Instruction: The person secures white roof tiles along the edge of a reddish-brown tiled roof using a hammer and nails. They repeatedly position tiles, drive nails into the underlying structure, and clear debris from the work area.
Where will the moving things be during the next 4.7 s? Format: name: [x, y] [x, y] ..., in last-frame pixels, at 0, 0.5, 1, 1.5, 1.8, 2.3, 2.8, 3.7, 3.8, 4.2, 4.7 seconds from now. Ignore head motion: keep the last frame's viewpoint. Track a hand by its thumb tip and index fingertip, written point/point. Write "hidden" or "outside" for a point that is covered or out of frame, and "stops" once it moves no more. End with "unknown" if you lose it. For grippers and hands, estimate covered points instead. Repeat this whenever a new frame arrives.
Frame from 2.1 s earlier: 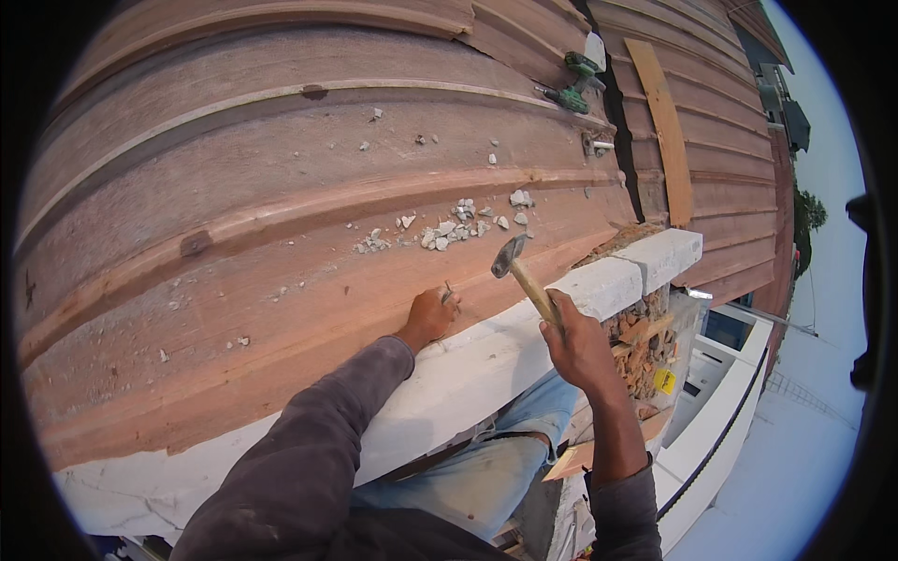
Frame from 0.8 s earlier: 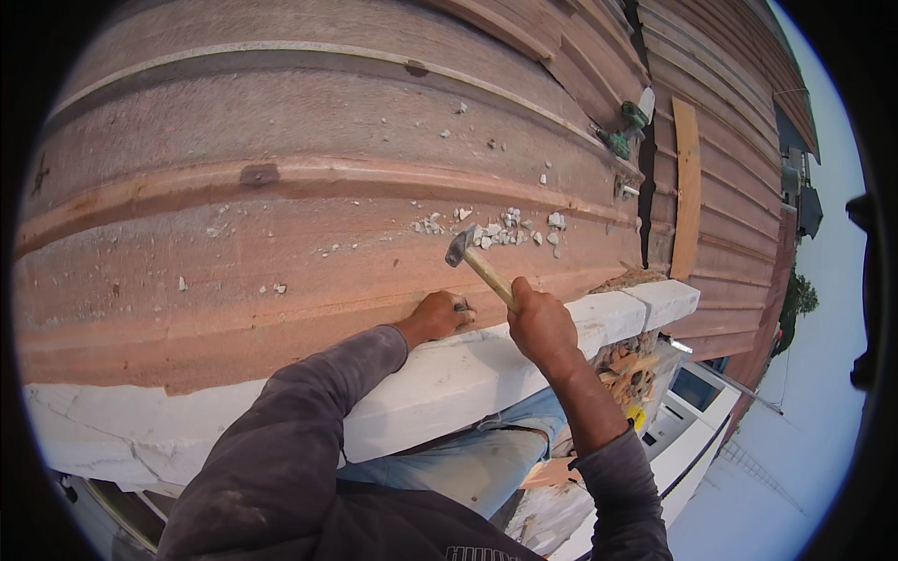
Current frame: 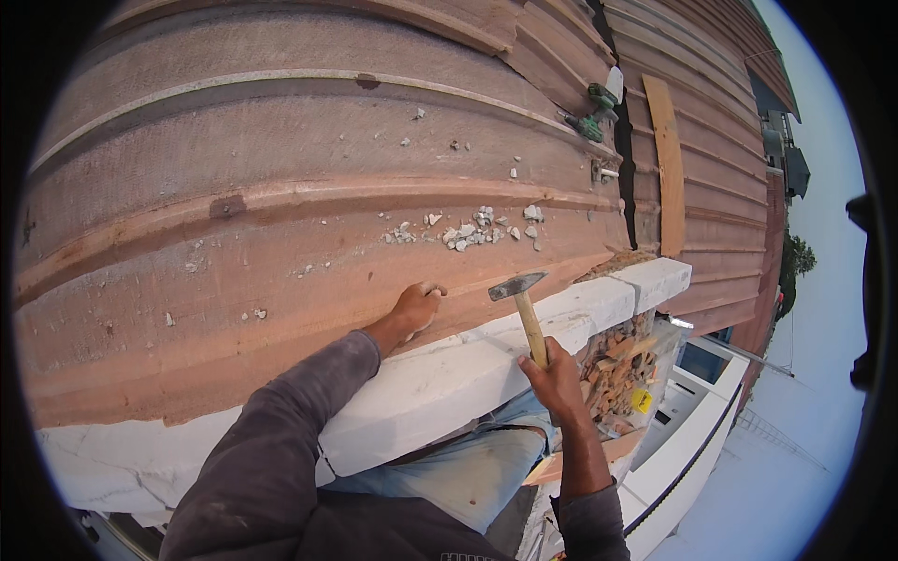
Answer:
hammer with wooden handle: [532, 327] [519, 350] [517, 330] [478, 279] [472, 300] [474, 269] [481, 300] [467, 299] [460, 289] [461, 299] [470, 297]
small bunch of nails: [436, 290] [431, 292] [442, 303] [446, 305] [448, 307] [435, 308] [318, 342] hidden hidden hidden hidden
left hand: [437, 297]/[443, 298] [440, 297]/[435, 290] [449, 310]/[451, 311] [459, 318]/[454, 319] [457, 321]/[455, 319] [437, 314]/[436, 311] [334, 356]/[318, 344] [311, 414]/[283, 406] stops
right hand: [522, 360]/[538, 359] [501, 382]/[513, 386] [510, 369]/[527, 364] [495, 318]/[509, 308] [502, 321]/[507, 313] [496, 309]/[499, 303] [502, 307]/[502, 300] [486, 301]/[485, 296] [482, 307]/[479, 309] [476, 309]/[478, 299] [485, 313]/[485, 310]

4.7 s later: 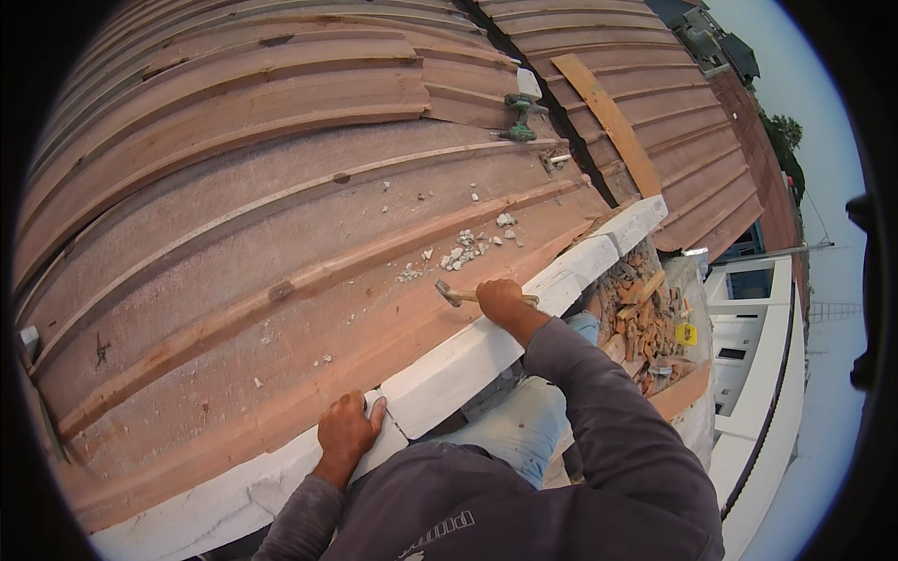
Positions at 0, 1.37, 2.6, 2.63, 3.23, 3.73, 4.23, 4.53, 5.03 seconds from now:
hammer with wooden handle: [473, 296] [511, 353] [490, 374] [485, 371] [447, 334] [439, 323] [434, 313] [521, 414] [552, 448]
small bunch of nails: hidden [370, 424] [246, 431] [251, 432] [286, 433] [326, 400] [368, 366] [394, 344] [363, 357]
left hand: [381, 406]/[360, 408] [369, 423]/[366, 426] [247, 428]/[249, 430] [252, 429]/[253, 431] [290, 434]/[285, 436] [286, 414]/[274, 414] [303, 382]/[294, 379] [399, 346]/[386, 336] [380, 355]/[353, 340]
right hand: [488, 302]/[489, 301] [495, 379]/[507, 384] [488, 405]/[501, 406] [481, 400]/[496, 401] [425, 359]/[453, 363] [421, 347]/[447, 343] [418, 340]/[436, 342] [499, 436]/[501, 440] [547, 450]/[538, 461]

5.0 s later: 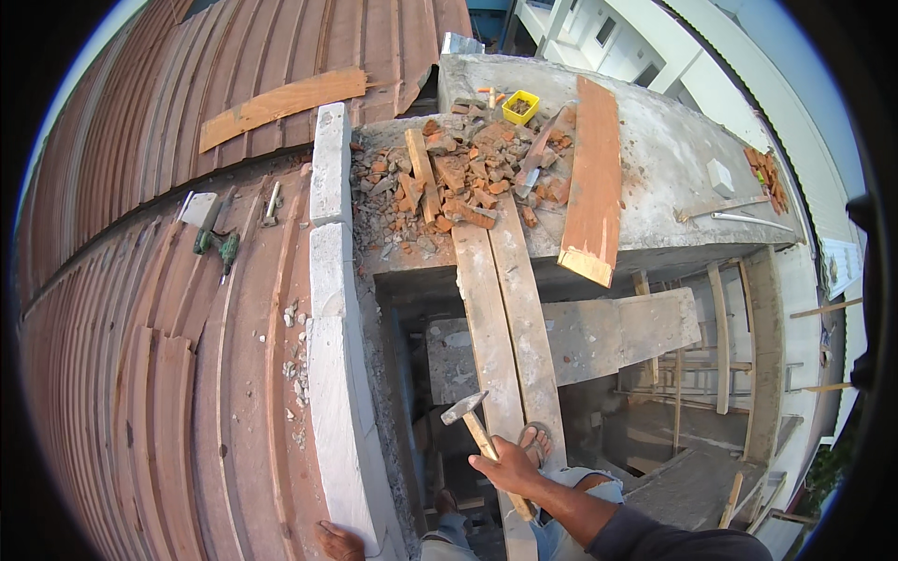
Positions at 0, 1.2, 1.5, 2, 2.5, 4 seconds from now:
hammer with wooden handle: [484, 442] hidden hidden [651, 112] hidden [489, 85]
left hand: [326, 520]/[316, 523] [365, 395]/[369, 408] [332, 336]/[342, 347] [327, 296]/[348, 303] [289, 157]/[288, 165] [331, 132]/[320, 147]
right hand: [471, 461]/[491, 460] [691, 251]/[702, 254] [710, 229]/[722, 231] [653, 126]/[667, 131] [594, 67]/[609, 71] [492, 83]/[493, 86]

